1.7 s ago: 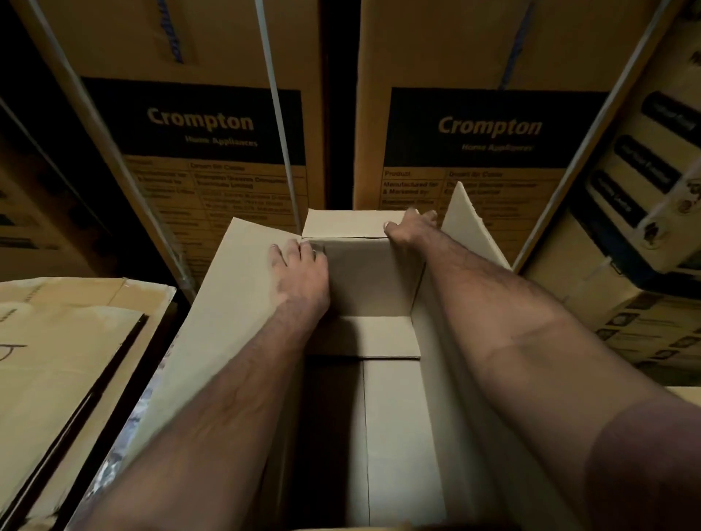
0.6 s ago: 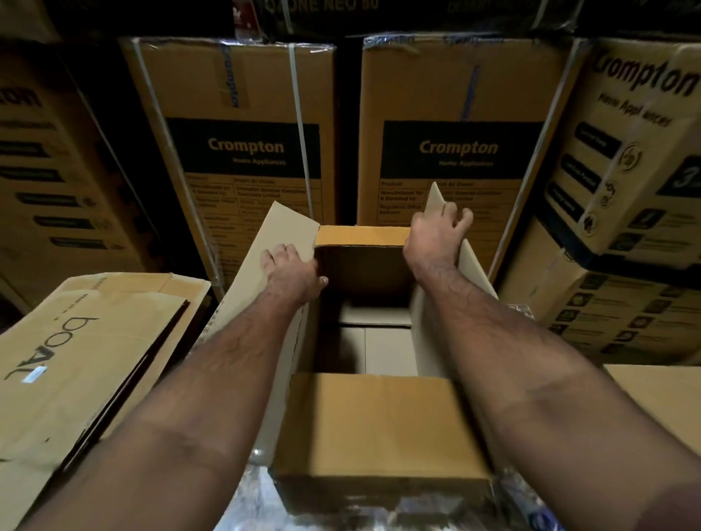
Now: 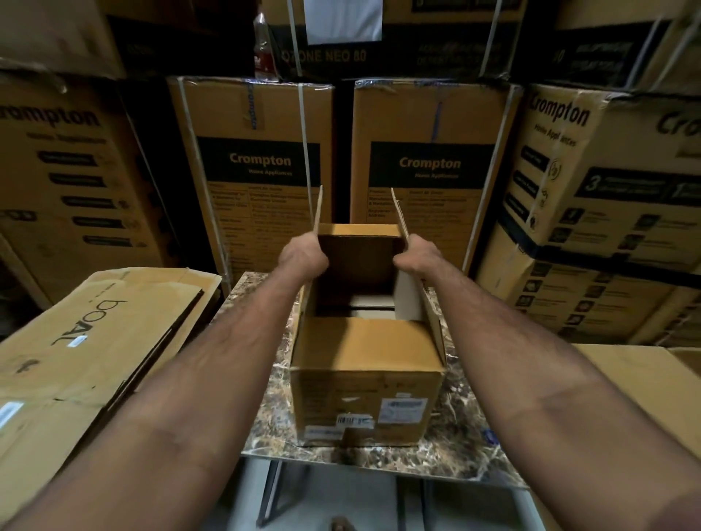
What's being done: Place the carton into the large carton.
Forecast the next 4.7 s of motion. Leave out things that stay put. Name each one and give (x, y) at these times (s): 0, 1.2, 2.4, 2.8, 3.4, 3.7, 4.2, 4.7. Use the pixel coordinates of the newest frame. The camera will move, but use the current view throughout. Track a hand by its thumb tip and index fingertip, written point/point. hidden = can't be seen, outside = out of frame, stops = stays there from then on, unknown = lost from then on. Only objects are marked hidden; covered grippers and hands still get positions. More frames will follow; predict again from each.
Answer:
brown carton with torn flaps and barcode labels: (364, 328) (377, 325) outside outside outside outside outside outside
left hand: (319, 257)/(320, 251) (344, 296)/(324, 307) outside outside/(684, 334) (684, 343)/(639, 321) (636, 342)/(636, 314) (650, 346)/(643, 319) outside/(682, 300)
right hand: (400, 261)/(405, 247) (414, 303)/(424, 312) outside outside (695, 355)/(694, 363) (676, 346)/(678, 351) (700, 351)/outside outside/(698, 323)

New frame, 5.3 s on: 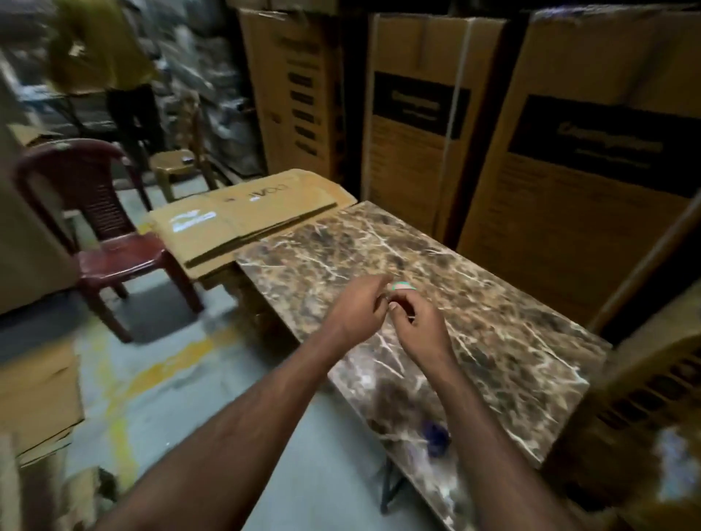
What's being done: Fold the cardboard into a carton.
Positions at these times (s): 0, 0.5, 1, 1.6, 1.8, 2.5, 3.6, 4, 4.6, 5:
brown boAt carton with white labels: (246, 210) (246, 210) (246, 210) (230, 232) (234, 231) (238, 206) (348, 261) (365, 282) (367, 289) (380, 308)
left hand: (383, 298)/(388, 280) (198, 260)/(207, 259) (160, 244)/(164, 246) (152, 248)/(151, 256) (148, 241)/(141, 252) (126, 188)/(134, 193) (216, 241)/(217, 253) (228, 274)/(229, 273) (229, 263)/(226, 267) (236, 276)/(240, 274)
right hand: (395, 308)/(386, 302) (214, 258)/(213, 253) (171, 240)/(172, 240) (152, 251)/(177, 256) (155, 241)/(180, 252) (146, 171)/(149, 167) (235, 258)/(249, 259) (279, 311)/(305, 310) (284, 331)/(312, 314) (260, 326)/(292, 308)

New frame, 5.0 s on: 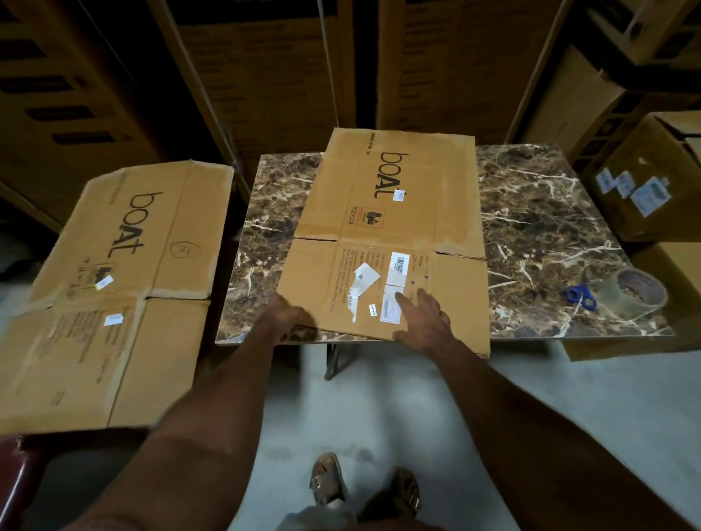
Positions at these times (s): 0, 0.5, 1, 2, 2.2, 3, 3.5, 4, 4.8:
brown boAt carton with white labels: (389, 235) (367, 200) (360, 194) (429, 203) (436, 206) (393, 204) (395, 211) (404, 218) (354, 218)
left hand: (308, 309)/(289, 304) (270, 171)/(271, 180) (274, 93)/(281, 80) (390, 116)/(370, 99) (398, 123)/(384, 105) (334, 156)/(301, 144) (362, 189)/(361, 137) (325, 155)/(317, 151) (293, 144)/(291, 83)
right hand: (391, 331)/(398, 290) (339, 302)/(366, 246) (303, 111)/(302, 49) (423, 67)/(479, 108) (439, 93)/(498, 117) (431, 128)/(453, 151) (391, 169)/(411, 168) (417, 178)/(427, 192) (350, 138)/(375, 111)

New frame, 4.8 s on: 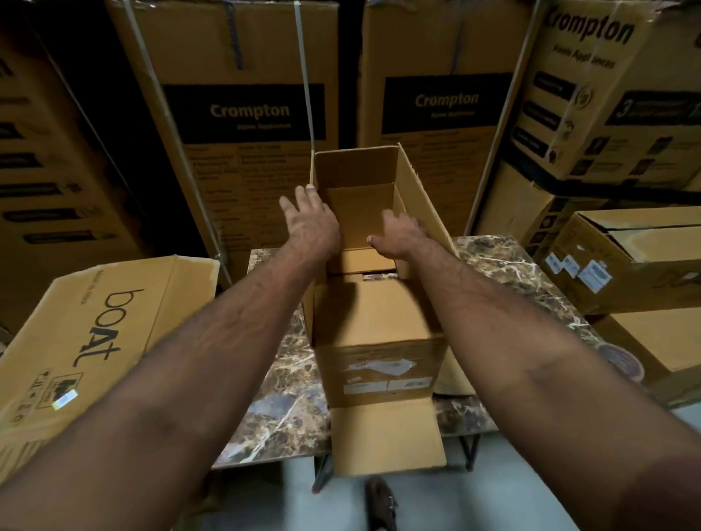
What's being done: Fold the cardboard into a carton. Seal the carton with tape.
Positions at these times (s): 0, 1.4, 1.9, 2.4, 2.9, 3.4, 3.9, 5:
brown boAt carton with white labels: (378, 307) (372, 284) (370, 281) (373, 285) (372, 286) (362, 283) stops
roll of clear packing tape: (620, 362) (620, 362) (620, 362) (620, 362) (620, 362) (620, 362) (620, 362) (528, 222)
left hand: (323, 247)/(319, 197) (321, 172)/(300, 148) (320, 173)/(324, 182) (380, 244)/(352, 222) (374, 246)/(358, 233) (437, 273)/(432, 252) (547, 342)/(533, 338) (505, 217)/(499, 213)
right hand: (370, 238)/(386, 215) (365, 186)/(365, 181) (407, 162)/(405, 163) (379, 242)/(383, 222) (381, 244)/(384, 233) (435, 278)/(435, 264) (567, 349)/(571, 335) (517, 235)/(511, 227)

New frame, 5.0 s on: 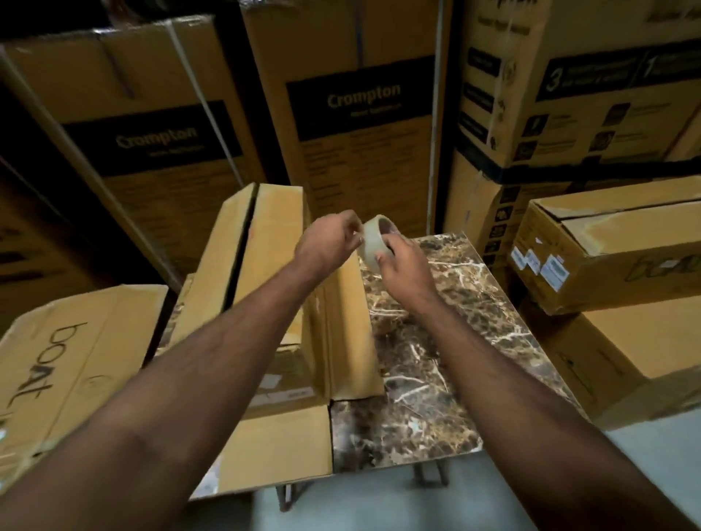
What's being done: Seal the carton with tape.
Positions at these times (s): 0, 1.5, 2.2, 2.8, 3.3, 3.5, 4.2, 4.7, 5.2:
brown boAt carton with white labels: (274, 323) (280, 311) (288, 312) (293, 310) (296, 307) (296, 309) (294, 307) (300, 314) (294, 324)
roll of clear packing tape: (379, 242) (248, 195) (246, 189) (250, 195) (255, 202) (256, 203) (242, 189) (234, 210) (227, 224)
left hand: (362, 235)/(360, 230) (241, 166)/(242, 171) (250, 183)/(252, 185) (252, 174)/(253, 178) (259, 182)/(253, 184) (262, 187)/(257, 189) (254, 178)/(258, 190) (259, 190)/(257, 186) (257, 210)/(251, 197)
right hand: (382, 254)/(381, 243) (241, 213)/(249, 201) (230, 185)/(235, 180) (236, 197)/(249, 193) (238, 189)/(242, 185) (239, 189)/(243, 186) (242, 195)/(251, 192) (236, 217)/(239, 206) (232, 234)/(234, 223)

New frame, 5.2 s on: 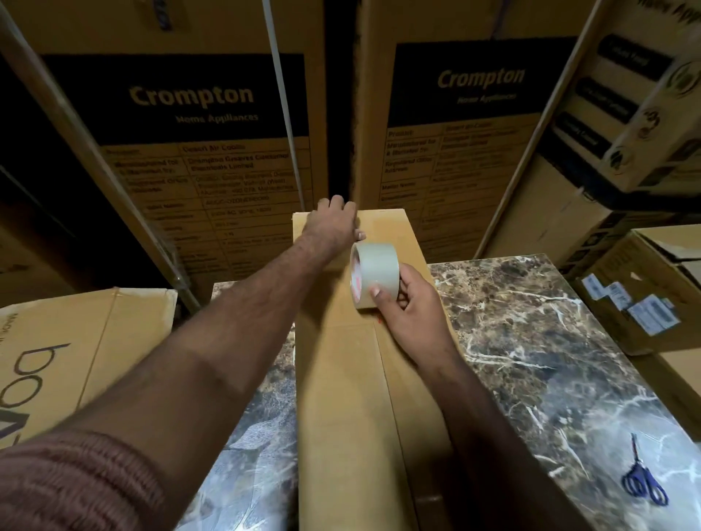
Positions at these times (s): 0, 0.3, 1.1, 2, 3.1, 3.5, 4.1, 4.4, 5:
brown boAt carton with white labels: (367, 367) (374, 374) (374, 387) (376, 392) (378, 406) (380, 410) (389, 428) (391, 434) (394, 437)
roll of clear packing tape: (375, 275) (381, 287) (387, 321) (391, 353) (429, 448) (431, 466) (450, 516) outside outside
left hand: (362, 232)/(349, 210) (363, 243)/(357, 220) (371, 269)/(357, 232) (371, 289)/(363, 255) (389, 347)/(374, 294) (390, 358)/(375, 309) (386, 407)/(388, 347) (399, 409)/(390, 360) (420, 434)/(391, 383)
right hand: (372, 287)/(374, 269) (381, 299)/(381, 292) (393, 333)/(386, 327) (388, 377)/(394, 363) (435, 473)/(418, 439) (428, 483)/(435, 465) outside/(446, 509) outside outside

